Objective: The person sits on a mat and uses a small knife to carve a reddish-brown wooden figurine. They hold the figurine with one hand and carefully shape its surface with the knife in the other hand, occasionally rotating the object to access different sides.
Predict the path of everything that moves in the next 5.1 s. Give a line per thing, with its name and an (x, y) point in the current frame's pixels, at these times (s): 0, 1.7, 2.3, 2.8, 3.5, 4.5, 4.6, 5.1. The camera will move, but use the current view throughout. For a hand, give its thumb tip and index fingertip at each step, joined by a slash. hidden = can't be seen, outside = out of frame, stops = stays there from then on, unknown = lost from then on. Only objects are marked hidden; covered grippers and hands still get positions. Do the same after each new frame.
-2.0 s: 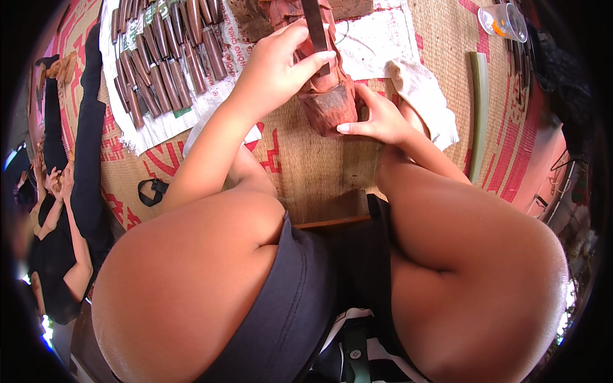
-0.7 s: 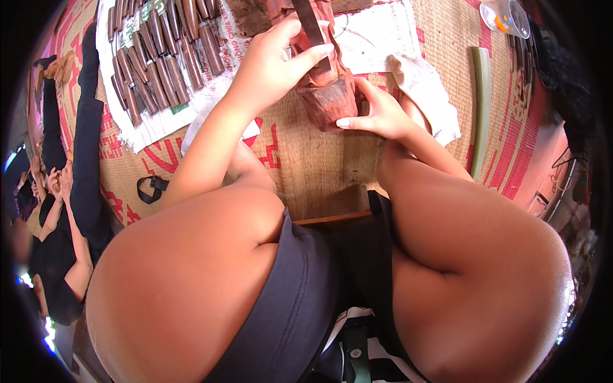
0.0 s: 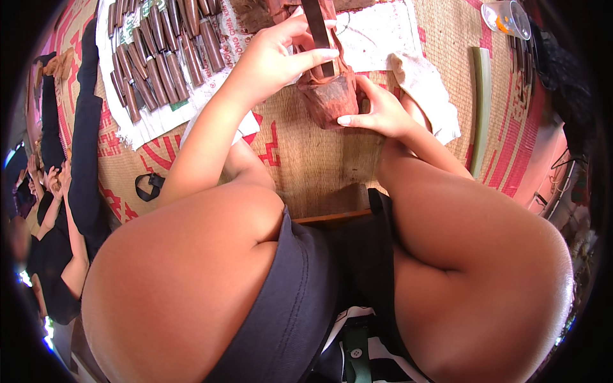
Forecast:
flat dark metal carving chisel: (316, 26) (312, 24) (326, 26) (313, 26) (268, 33) (287, 26) stops
left hand: (329, 53)/(333, 26) (329, 53)/(327, 29) (335, 55)/(329, 38) (330, 55)/(323, 41) (297, 46)/(295, 41) (309, 50)/(299, 36) stops

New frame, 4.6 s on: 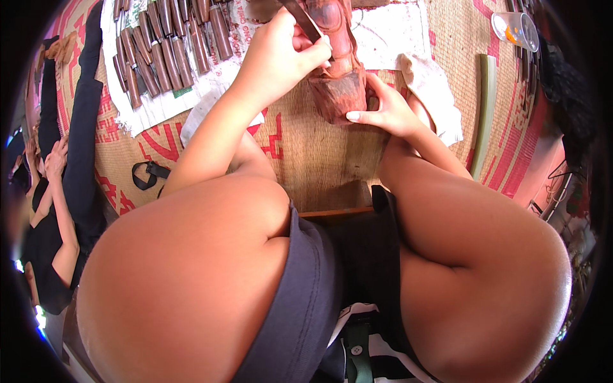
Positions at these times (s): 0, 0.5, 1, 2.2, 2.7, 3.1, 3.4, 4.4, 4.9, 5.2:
flat dark metal carving chisel: (302, 19) (304, 22) (297, 24) (310, 22) (280, 17) (278, 30) (279, 24) (318, 13) (331, 12) (328, 14)
reddish-brown wooden figurine: (333, 36) (334, 37) (334, 38) (337, 38) (320, 32) (317, 34) (320, 31) (329, 36) (326, 30) (327, 30)
left hand: (322, 41)/(312, 27) (320, 44)/(308, 31) (319, 43)/(308, 33) (326, 42)/(316, 29) (323, 46)/(312, 38) (320, 54)/(311, 47) (323, 50)/(315, 41) (344, 50)/(342, 43) (348, 50)/(343, 41) (349, 53)/(345, 46)
right hand: (348, 117)/(352, 78) (348, 117)/(352, 80) (349, 116)/(354, 80) (349, 116)/(354, 80) (346, 123)/(352, 84) (346, 123)/(354, 92) (350, 123)/(359, 97) (354, 127)/(360, 92) stops

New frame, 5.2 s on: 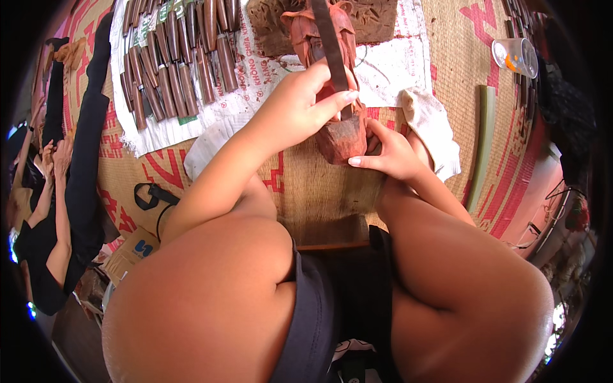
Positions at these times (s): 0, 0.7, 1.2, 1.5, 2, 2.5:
flat dark metal carving chisel: (332, 54) (317, 61) (312, 79) (311, 77) (334, 74) (340, 79)
left hand: (352, 96)/(348, 87) (338, 86)/(336, 79) (328, 93)/(325, 88) (328, 92)/(325, 88) (345, 96)/(339, 93) (345, 99)/(339, 96)

